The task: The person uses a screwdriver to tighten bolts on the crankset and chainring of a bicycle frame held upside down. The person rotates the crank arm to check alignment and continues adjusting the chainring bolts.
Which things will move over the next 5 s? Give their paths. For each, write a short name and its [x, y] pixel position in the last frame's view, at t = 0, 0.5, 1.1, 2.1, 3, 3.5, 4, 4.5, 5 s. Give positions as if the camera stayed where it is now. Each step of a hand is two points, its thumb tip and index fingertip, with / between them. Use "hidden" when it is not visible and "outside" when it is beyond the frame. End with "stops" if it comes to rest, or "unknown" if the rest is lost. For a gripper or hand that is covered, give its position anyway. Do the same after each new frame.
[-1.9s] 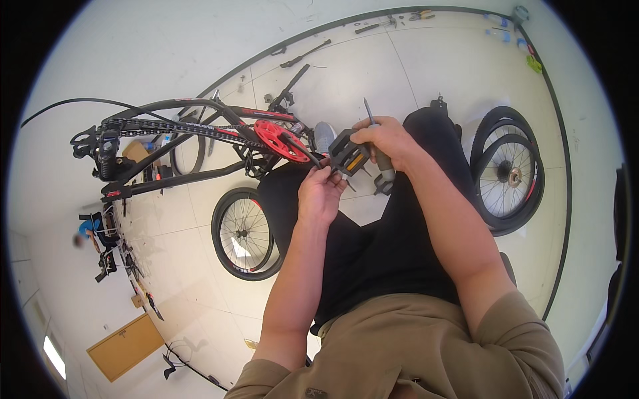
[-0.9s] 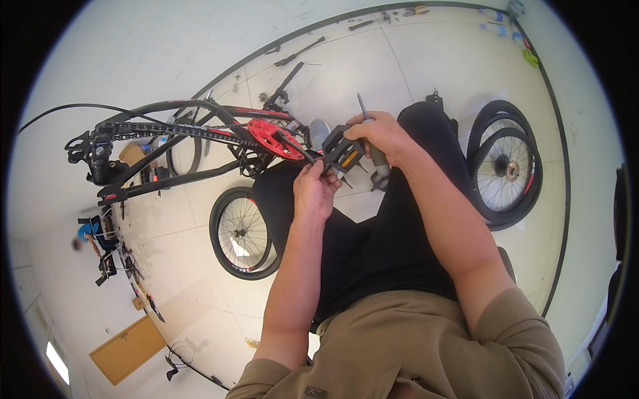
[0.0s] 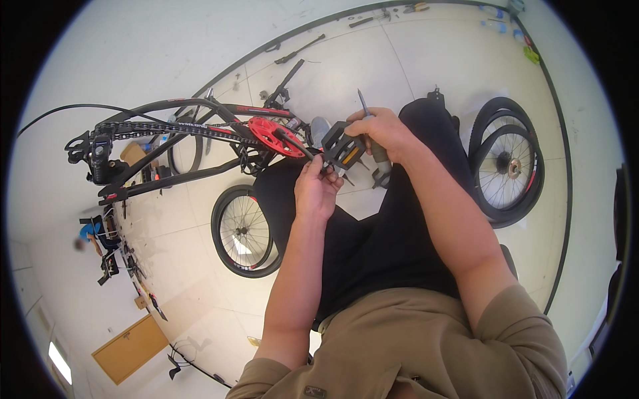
black pedal with orange reflector: [343, 146] [343, 146] [344, 146] [343, 141] [343, 144] [343, 143] [350, 144] [358, 136] [359, 122]
gray electric screwdriver: [376, 146] [376, 146] [377, 146] [379, 145] [377, 145] [378, 146] [381, 142] [386, 143] [383, 134]
left hand: [319, 160]/[322, 158] [317, 159]/[321, 156] [318, 158]/[320, 153] [315, 155]/[324, 157] [304, 155]/[325, 151] [307, 155]/[327, 150] [298, 165]/[277, 154] [102, 181]/[96, 181] [105, 149]/[110, 144]
right hand: [349, 130]/[349, 125] [348, 130]/[349, 126] [350, 131]/[351, 124] [351, 128]/[352, 120] [350, 128]/[349, 124] [352, 130]/[350, 123] [358, 126]/[355, 121] [366, 119]/[366, 119] [369, 107]/[368, 108]

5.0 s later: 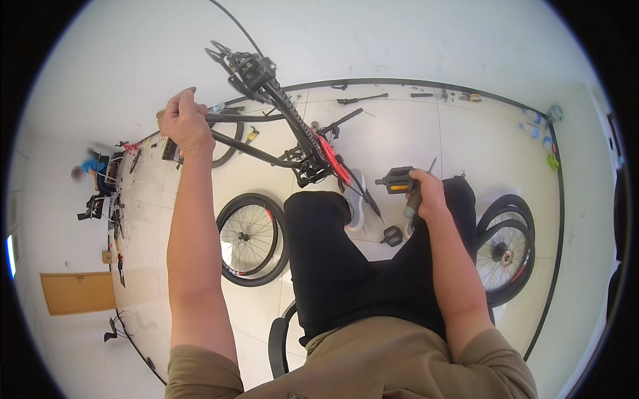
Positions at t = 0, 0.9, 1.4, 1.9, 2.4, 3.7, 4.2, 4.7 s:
black and red bicycle frame: [298, 152] [334, 121] [331, 126] [336, 134] [333, 132] [331, 132] [324, 141] [332, 132]
black pedal with orange reflector: [399, 181] [410, 173] [409, 177] [405, 182] [391, 187] [394, 188] [394, 191] [381, 197]
gray electric screwdriver: [415, 197] [421, 194] [421, 196] [418, 200] [407, 204] [409, 205] [410, 210] [391, 211]
left hand: [189, 91]/[194, 89] [293, 34]/[278, 17] [280, 42]/[267, 40] [298, 46]/[282, 56] [278, 51]/[271, 59] [293, 49]/[281, 58] [302, 48]/[289, 65] [263, 60]/[252, 64]
right hand: [413, 171]/[411, 172] [422, 167]/[420, 162] [419, 170]/[420, 164] [415, 176]/[415, 170] [402, 180]/[403, 177] [401, 188]/[405, 184] [401, 187]/[404, 189] [381, 191]/[387, 193]

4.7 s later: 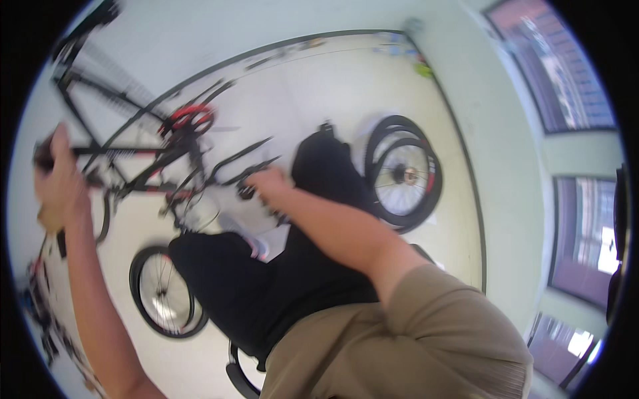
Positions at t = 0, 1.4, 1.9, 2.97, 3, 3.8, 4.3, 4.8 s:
black and red bicycle frame: [165, 152] [137, 167] [145, 159] [148, 135] [151, 134] [135, 176] [129, 183] [132, 183]
black pedal with orange reflector: [249, 187] [253, 176] [261, 178] hidden hidden hidden hidden hidden
left hand: [64, 123]/[62, 131] [84, 135]/[76, 148] [73, 122]/[65, 140] [61, 110]/[56, 123] [62, 108]/[57, 122] [98, 112]/[85, 130] [77, 121]/[84, 122] [76, 118]/[83, 118]
right hand: [246, 181]/[254, 180] [253, 164]/[255, 164] [262, 176]/[267, 177] [265, 192]/[263, 192] [265, 193]/[263, 193] [257, 200]/[256, 195] [260, 209]/[259, 201] [261, 187]/[260, 185]

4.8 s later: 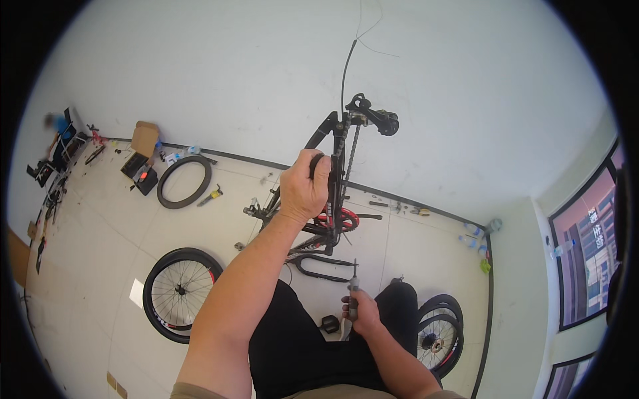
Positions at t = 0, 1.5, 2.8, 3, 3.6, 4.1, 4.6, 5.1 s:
gray electric screwdriver: [353, 297] [421, 315] [425, 316] [425, 316] [342, 304] [293, 273] [291, 270] [288, 265]
left hand: [327, 157]/[321, 159] [287, 139]/[292, 147] [292, 131]/[295, 139] [292, 131]/[295, 140] [344, 153]/[322, 150] [348, 152]/[326, 158] [345, 150]/[325, 154] [343, 150]/[321, 149]
right hand: [352, 293]/[349, 291] [422, 315]/[412, 313] [425, 315]/[416, 313] [426, 315]/[415, 312] [345, 310]/[339, 312] [291, 276]/[290, 282] [287, 274]/[285, 278] [285, 271]/[283, 271]

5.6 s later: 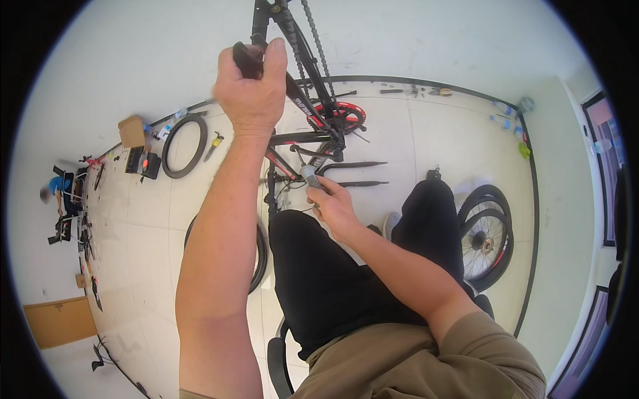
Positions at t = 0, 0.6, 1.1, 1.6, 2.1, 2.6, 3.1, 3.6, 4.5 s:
black and red bicycle frame: [313, 136] [317, 135] [319, 135] [323, 137] [328, 136] [327, 135] [331, 135] [322, 136] [324, 138]
gray electric screwdriver: [313, 181] [389, 175] [363, 200] [372, 198] [372, 201] [371, 199] [373, 200] [370, 199] [342, 200]
left hand: [284, 43]/[260, 55] [274, 46]/[254, 57] [275, 48]/[254, 59] [274, 45]/[256, 61] [268, 42]/[254, 56] [268, 42]/[250, 55] [268, 42]/[254, 57] [268, 45]/[253, 61] [279, 39]/[259, 53]
right hand: [309, 190]/[306, 181] [376, 179]/[376, 176] [359, 204]/[358, 206] [366, 200]/[365, 201] [365, 206]/[363, 206] [366, 204]/[367, 200] [366, 205]/[374, 198] [362, 208]/[373, 200] [340, 209]/[341, 203]

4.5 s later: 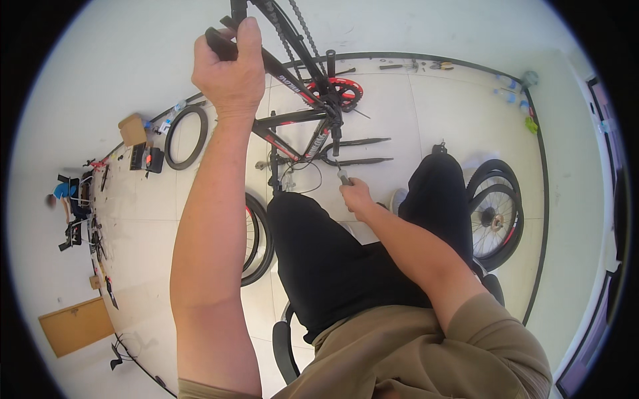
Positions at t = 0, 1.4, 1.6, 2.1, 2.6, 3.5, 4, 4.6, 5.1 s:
gray electric screwdriver: [344, 179] [330, 178] [302, 174] [339, 188] [385, 173] [361, 186] [368, 186] [364, 184] [314, 183]
left hand: [253, 22]/[237, 39] [249, 24]/[231, 38] [245, 26]/[229, 41] [245, 27]/[231, 43] [238, 25]/[231, 45] [241, 29]/[228, 43] [244, 25]/[232, 45] stops
right hand: [343, 188]/[343, 182] [327, 185]/[333, 173] [310, 182]/[304, 170] [342, 195]/[336, 184] [382, 178]/[384, 176] [362, 187]/[363, 191] [367, 189]/[365, 192] [364, 191]/[363, 189] [314, 191]/[315, 189]

